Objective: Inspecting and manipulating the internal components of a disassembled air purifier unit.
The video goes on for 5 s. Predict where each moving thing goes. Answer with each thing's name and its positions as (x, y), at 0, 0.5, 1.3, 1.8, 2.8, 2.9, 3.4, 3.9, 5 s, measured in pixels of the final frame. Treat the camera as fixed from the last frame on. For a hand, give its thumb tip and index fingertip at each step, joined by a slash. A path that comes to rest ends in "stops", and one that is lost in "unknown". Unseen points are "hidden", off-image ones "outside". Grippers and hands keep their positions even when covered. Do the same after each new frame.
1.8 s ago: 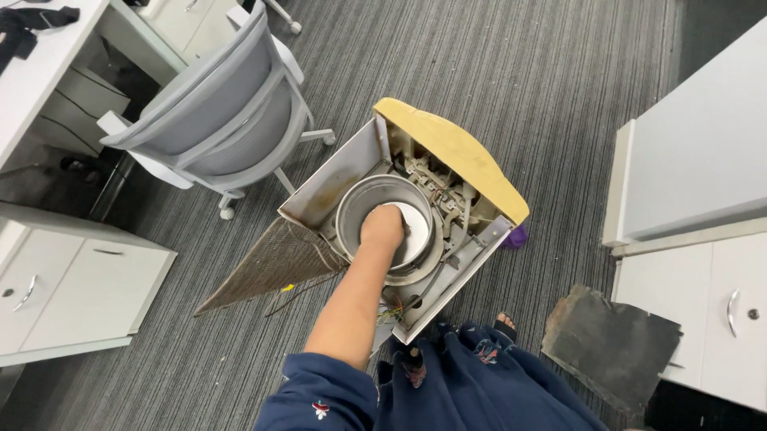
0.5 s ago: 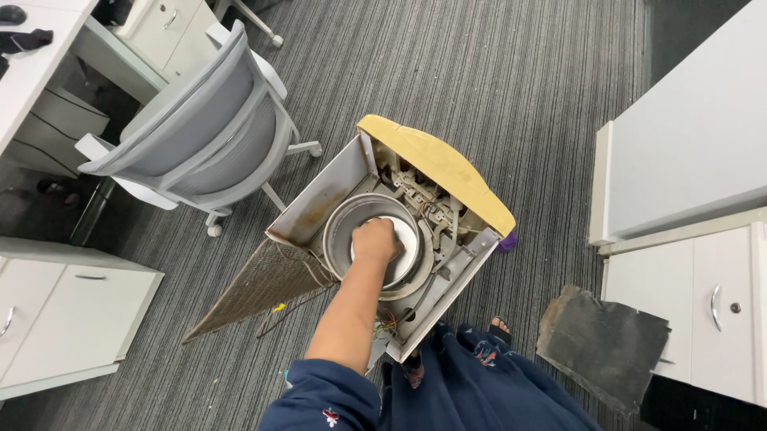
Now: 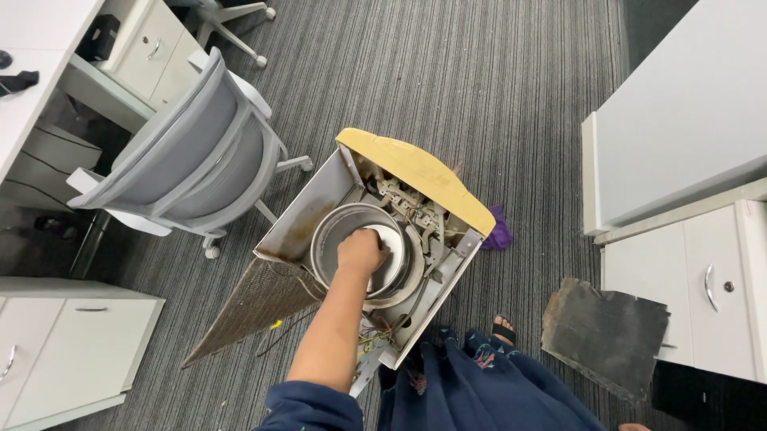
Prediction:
disassembled appliance with yellow panel and steel tank: (376, 247) (378, 254) (395, 254) (392, 257) (378, 229) (379, 229) (378, 238) (380, 244) (374, 243)
left hand: (389, 251)/(377, 246) (399, 301)/(385, 287) (408, 305)/(397, 293) (409, 307)/(397, 291) (414, 308)/(403, 289) (408, 309)/(400, 288) (411, 314)/(401, 291) (407, 313)/(399, 289) (408, 306)/(401, 285)

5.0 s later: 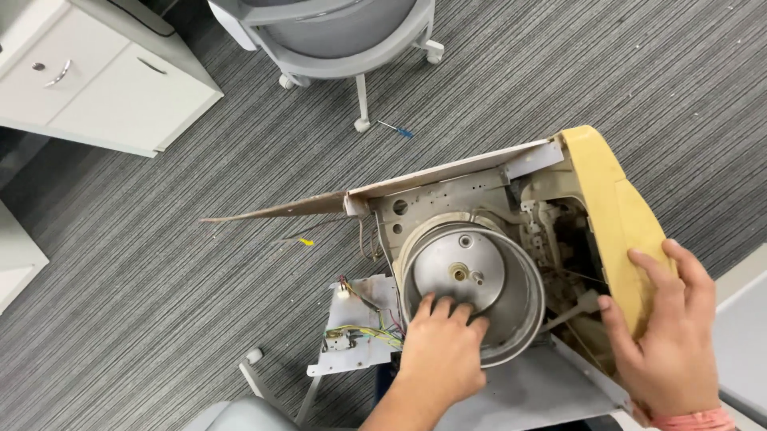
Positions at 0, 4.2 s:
disassembled appliance with yellow panel and steel tank: (491, 269) (550, 281)
left hand: (472, 360)/(478, 324) (508, 355)/(511, 348)
right hand: (603, 298)/(640, 253) (688, 318)/(717, 310)

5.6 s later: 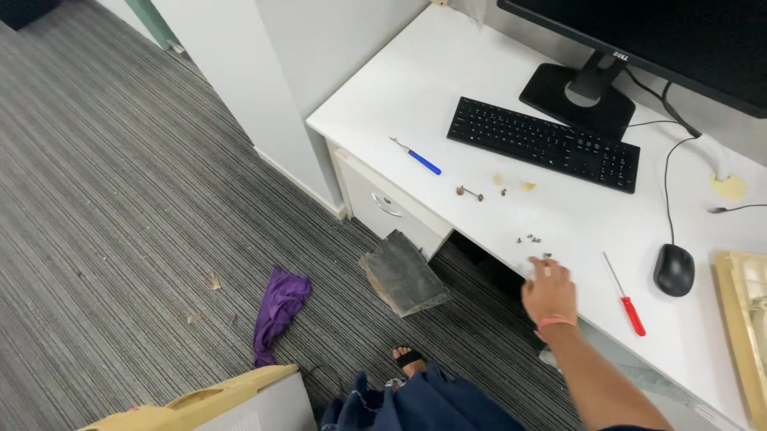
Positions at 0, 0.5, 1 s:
right hand: (531, 282)/(533, 262) (577, 321)/(588, 323) unknown

